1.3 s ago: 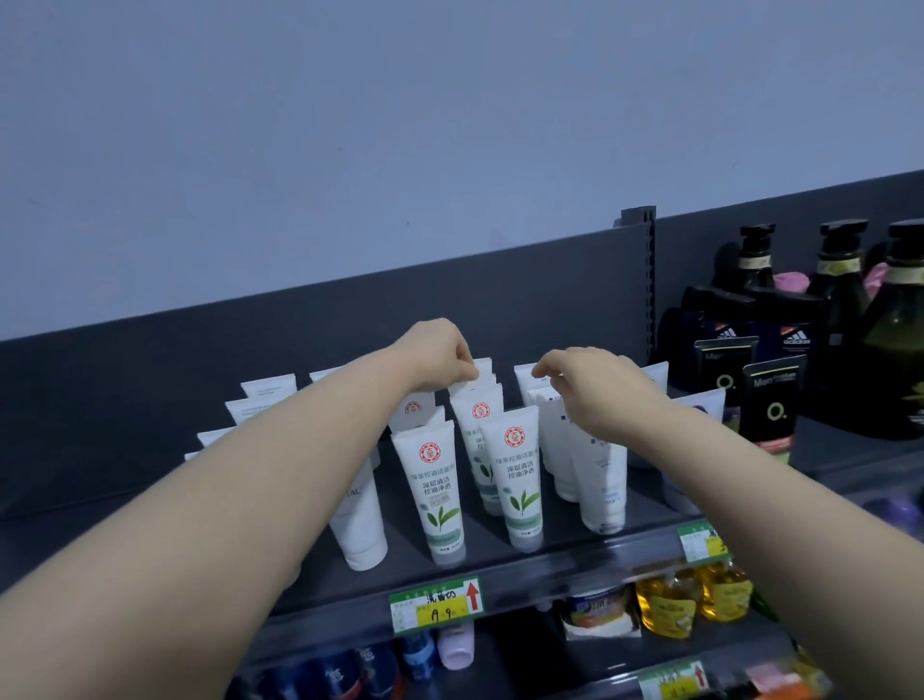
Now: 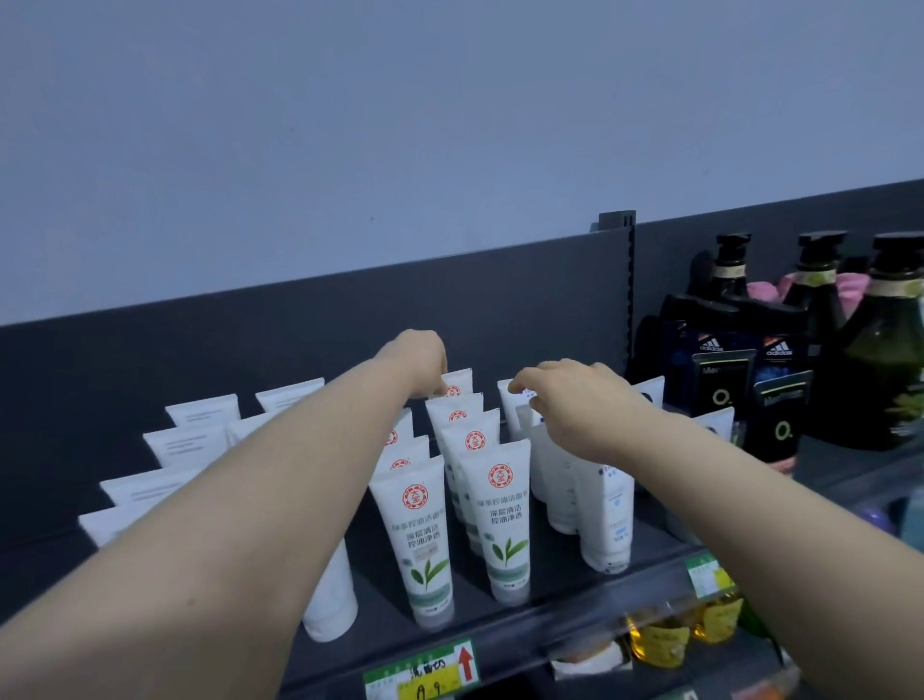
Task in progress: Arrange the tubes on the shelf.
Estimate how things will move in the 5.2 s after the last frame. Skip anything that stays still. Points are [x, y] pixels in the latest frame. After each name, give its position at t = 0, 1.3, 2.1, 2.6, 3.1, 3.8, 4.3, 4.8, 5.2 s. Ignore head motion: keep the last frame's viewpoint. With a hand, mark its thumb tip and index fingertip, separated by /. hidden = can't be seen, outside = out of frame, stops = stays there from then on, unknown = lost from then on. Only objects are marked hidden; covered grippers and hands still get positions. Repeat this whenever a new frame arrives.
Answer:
white tube with red logo and green leaf: [422, 404] [390, 400] stops
white tube with red logo and green leaf: [403, 455] [384, 461] [383, 460] [390, 526] stops
white FLORAL tube: hidden [173, 604] [173, 604] [173, 604] [173, 604] [173, 604] [204, 496] [260, 563] [260, 563]
white FLORAL tube: hidden hidden hidden hidden [236, 443] [236, 443] [257, 436] [272, 431] [285, 429]
left hand: [439, 386]/[435, 386] [389, 452]/[391, 438] [372, 446]/[373, 444] [320, 399]/[339, 409] [127, 419]/[181, 408] [230, 440]/[245, 421] [261, 458]/[277, 455] [263, 423]/[274, 406] [274, 423]/[287, 418]
right hand: [543, 391]/[507, 375] [449, 412]/[426, 413] [448, 415]/[412, 400] [432, 423]/[395, 414] [310, 460]/[281, 450] [284, 451]/[270, 442] [369, 432]/[325, 412] [354, 403]/[341, 395] [354, 393]/[329, 382]

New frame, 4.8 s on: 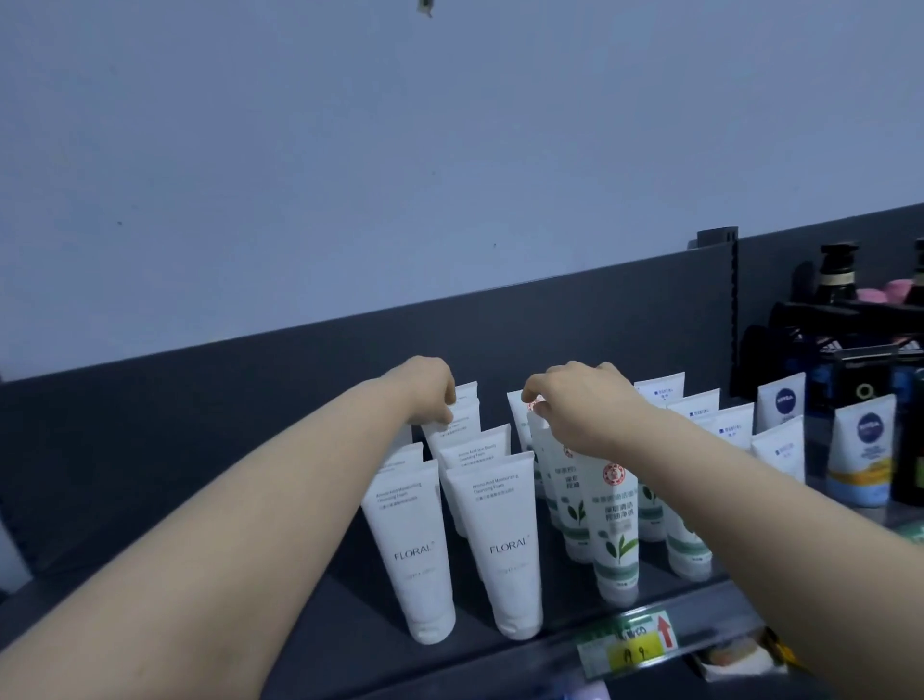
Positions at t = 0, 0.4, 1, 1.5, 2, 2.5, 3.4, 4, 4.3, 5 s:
white FLORAL tube: [383, 436] [383, 436] [383, 436] [383, 436] [383, 436] [383, 436] [383, 436] [381, 460] [392, 450] [402, 449]
white FLORAL tube: [377, 413] [377, 413] [377, 413] [377, 413] [377, 413] [377, 413] [377, 413] [377, 413] [366, 430] [377, 431]
left hand: [445, 417]/[447, 404] [453, 418]/[460, 414] [433, 394]/[444, 394] [438, 398]/[452, 401] [333, 421]/[355, 411] [342, 427]/[365, 421] [353, 427]/[362, 435] [318, 402]/[331, 383] [345, 405]/[356, 384] [368, 429]/[378, 423]
right hand: [544, 393]/[523, 389] [541, 385]/[511, 378] [541, 389]/[509, 382] [512, 389]/[496, 384] [398, 464]/[388, 459] [393, 476]/[388, 479] [427, 401]/[408, 399] [399, 420]/[384, 429] [407, 429]/[392, 439] [456, 386]/[447, 382]

